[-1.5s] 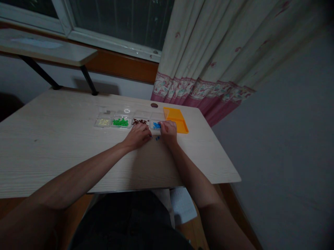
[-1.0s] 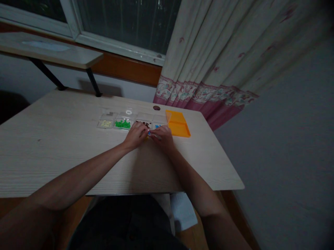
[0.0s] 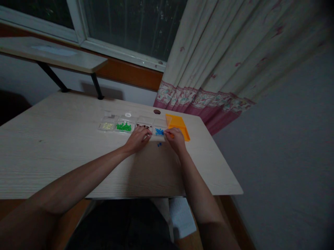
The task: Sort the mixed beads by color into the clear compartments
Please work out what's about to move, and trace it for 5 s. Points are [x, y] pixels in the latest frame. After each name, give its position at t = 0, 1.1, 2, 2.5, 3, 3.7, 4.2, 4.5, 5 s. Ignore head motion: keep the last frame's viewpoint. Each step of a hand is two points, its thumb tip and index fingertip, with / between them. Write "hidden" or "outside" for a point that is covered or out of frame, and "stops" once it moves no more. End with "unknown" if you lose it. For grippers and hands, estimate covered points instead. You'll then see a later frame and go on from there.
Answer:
small blue beads: [160, 144] hidden [152, 138] hidden hidden hidden hidden hidden hidden
left hand: [150, 136]/[151, 135] [154, 149]/[158, 146] [151, 135]/[150, 137] [147, 131]/[149, 132] [138, 150]/[136, 146] [141, 143]/[143, 142] [142, 140]/[144, 138] stops
right hand: [164, 133]/[163, 133] [166, 132]/[166, 131] [153, 140]/[151, 136] [162, 130]/[161, 130] [164, 131]/[164, 129] [148, 143]/[145, 143] [152, 141]/[149, 141] [149, 144]/[147, 143] [149, 143]/[147, 144]

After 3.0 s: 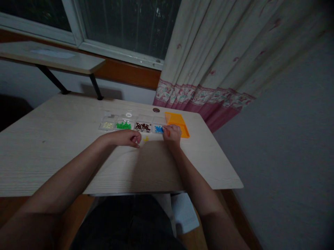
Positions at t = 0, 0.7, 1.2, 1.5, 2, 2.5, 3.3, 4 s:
left hand: [139, 147]/[137, 144] [142, 141]/[143, 140] [142, 138]/[144, 137] [143, 139]/[144, 139] [143, 138]/[144, 139] [144, 144]/[145, 141] [144, 139]/[143, 140] [145, 134]/[143, 136]
right hand: [164, 129]/[163, 127] [148, 141]/[146, 141] [152, 139]/[149, 139] [150, 142]/[147, 141] [150, 141]/[147, 142] [167, 129]/[166, 129] [152, 142]/[150, 140] [152, 142]/[151, 142]

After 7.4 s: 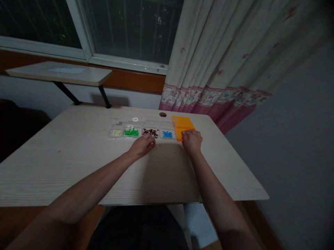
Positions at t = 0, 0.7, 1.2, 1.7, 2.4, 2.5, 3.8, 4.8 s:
right hand: [181, 132]/[183, 129] [161, 146]/[159, 144] [162, 145]/[160, 146] [162, 145]/[161, 146] [184, 131]/[181, 133] [183, 131]/[181, 133] [171, 134]/[170, 134] [163, 140]/[160, 135]

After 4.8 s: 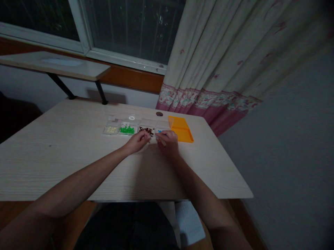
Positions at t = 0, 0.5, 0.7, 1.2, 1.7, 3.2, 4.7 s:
right hand: [159, 138]/[156, 134] [152, 141]/[151, 139] [152, 142]/[150, 141] [182, 129]/[180, 129] [180, 130]/[178, 131] [153, 144]/[152, 143] [159, 141]/[157, 138]

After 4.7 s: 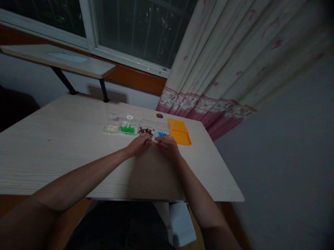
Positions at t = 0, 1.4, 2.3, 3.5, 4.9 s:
left hand: [151, 143]/[151, 145] [152, 142]/[152, 144] [133, 121]/[137, 109] [116, 135]/[115, 121] [134, 136]/[133, 129]
right hand: [158, 142]/[156, 138] [165, 136]/[164, 134] [179, 133]/[176, 132] [172, 133]/[170, 132] [150, 136]/[148, 132]

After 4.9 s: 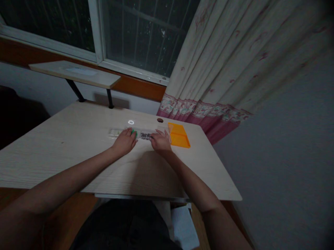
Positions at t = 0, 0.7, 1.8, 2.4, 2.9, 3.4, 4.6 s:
clear box of green beads: [130, 134] [131, 133] [131, 133] [131, 133] [132, 134] [146, 131] [184, 135]
clear box of blue beads: [163, 131] [162, 139] [163, 139] [163, 139] [163, 139] [171, 132] [183, 143]
orange plastic case: [179, 135] [179, 135] [182, 141] [178, 140] [183, 143] stops
left hand: [137, 140]/[136, 133] [152, 141]/[155, 133] [150, 143]/[160, 139] [151, 143]/[159, 137] [138, 140]/[139, 126] [146, 136]/[148, 123] [164, 142]/[168, 126]
right hand: [152, 139]/[150, 135] [164, 150]/[162, 143] [195, 137]/[194, 136] [177, 141]/[177, 136] [162, 143]/[162, 132] [170, 136]/[171, 124] [186, 149]/[193, 139]

